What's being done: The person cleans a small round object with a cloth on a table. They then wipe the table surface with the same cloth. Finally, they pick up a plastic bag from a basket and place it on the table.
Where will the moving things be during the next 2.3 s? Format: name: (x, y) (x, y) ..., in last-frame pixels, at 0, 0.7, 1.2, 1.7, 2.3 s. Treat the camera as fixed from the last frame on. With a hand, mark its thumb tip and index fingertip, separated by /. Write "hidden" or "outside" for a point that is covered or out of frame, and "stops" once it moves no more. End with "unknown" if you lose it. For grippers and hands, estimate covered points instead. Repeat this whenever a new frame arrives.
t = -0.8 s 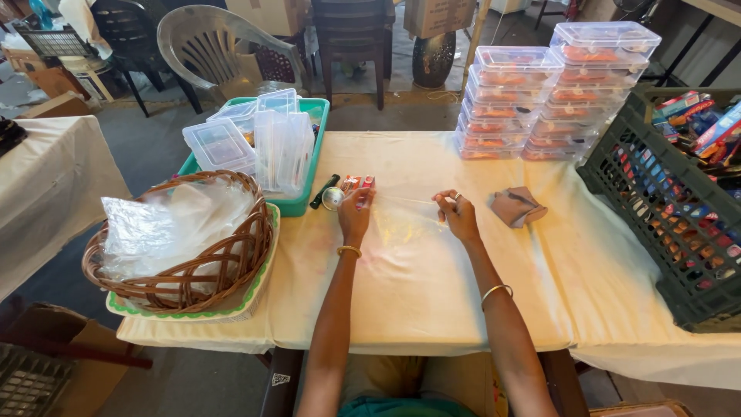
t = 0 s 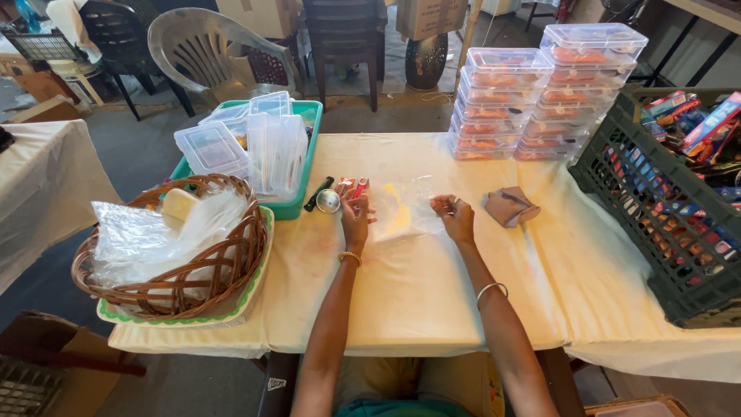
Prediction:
right hand: (432, 201)/(434, 201) (436, 201)/(439, 198) (432, 204)/(437, 203) (435, 201)/(429, 203) (427, 199)/(401, 194)

